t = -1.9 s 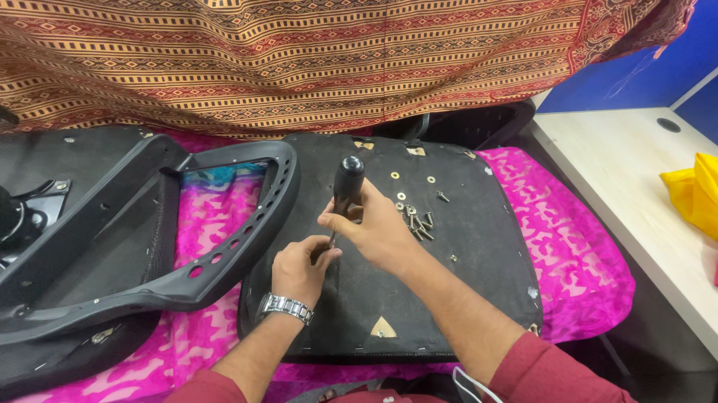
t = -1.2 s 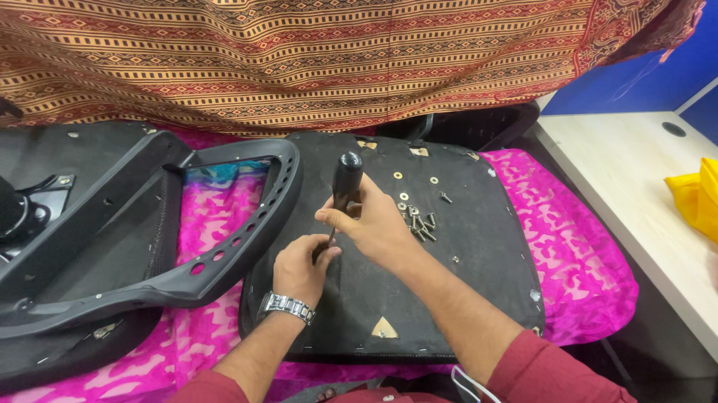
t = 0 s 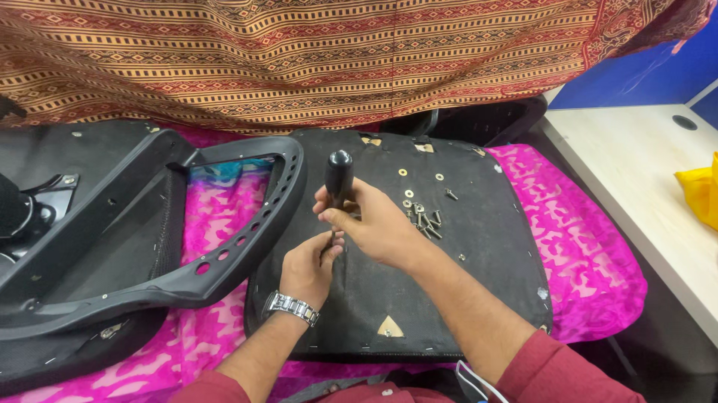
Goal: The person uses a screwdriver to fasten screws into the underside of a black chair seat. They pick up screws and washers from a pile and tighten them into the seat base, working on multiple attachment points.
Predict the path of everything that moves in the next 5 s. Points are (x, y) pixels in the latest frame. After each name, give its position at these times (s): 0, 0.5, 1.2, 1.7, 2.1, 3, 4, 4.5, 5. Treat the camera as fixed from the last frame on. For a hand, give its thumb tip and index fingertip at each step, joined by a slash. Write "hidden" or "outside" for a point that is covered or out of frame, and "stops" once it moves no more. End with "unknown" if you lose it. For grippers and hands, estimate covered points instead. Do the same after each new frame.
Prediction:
black-handled screwdriver: (338, 190) (344, 194) (338, 194) (336, 194) (337, 196) (338, 199) (342, 202) (350, 199) (337, 201)
right hand: (320, 215)/(317, 196) (322, 215)/(337, 201) (320, 211)/(321, 192) (319, 219)/(325, 204) (321, 217)/(327, 201) (322, 219)/(320, 203) (324, 224)/(320, 214) (327, 219)/(341, 208) (321, 222)/(315, 207)

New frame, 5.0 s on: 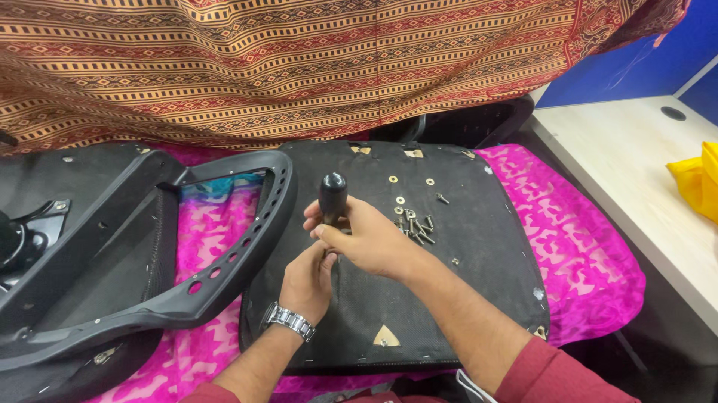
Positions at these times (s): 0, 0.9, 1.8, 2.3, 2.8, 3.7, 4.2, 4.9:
right hand: (315, 233)/(308, 217) (320, 229)/(328, 214) (316, 228)/(314, 213) (319, 232)/(329, 213) (314, 233)/(312, 210) (319, 231)/(327, 216) (316, 234)/(309, 217) (319, 232)/(311, 215)

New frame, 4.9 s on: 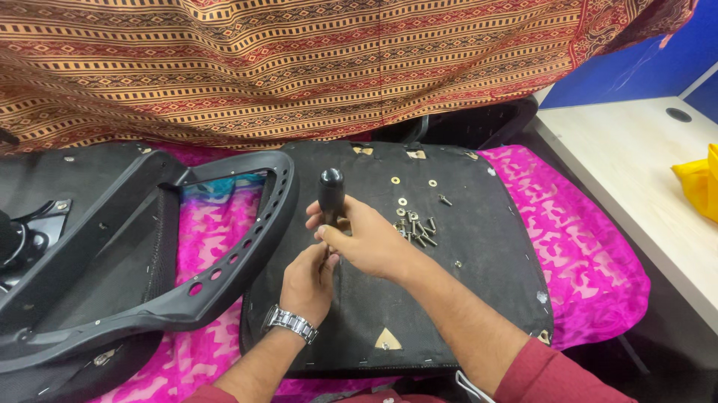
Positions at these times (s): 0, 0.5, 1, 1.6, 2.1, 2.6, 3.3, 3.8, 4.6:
right hand: (319, 232)/(312, 215) (318, 233)/(327, 215) (320, 237)/(332, 217) (315, 231)/(319, 218) (321, 230)/(332, 215) (317, 232)/(310, 215) (318, 235)/(311, 218) (317, 236)/(330, 219) (318, 235)/(325, 213)

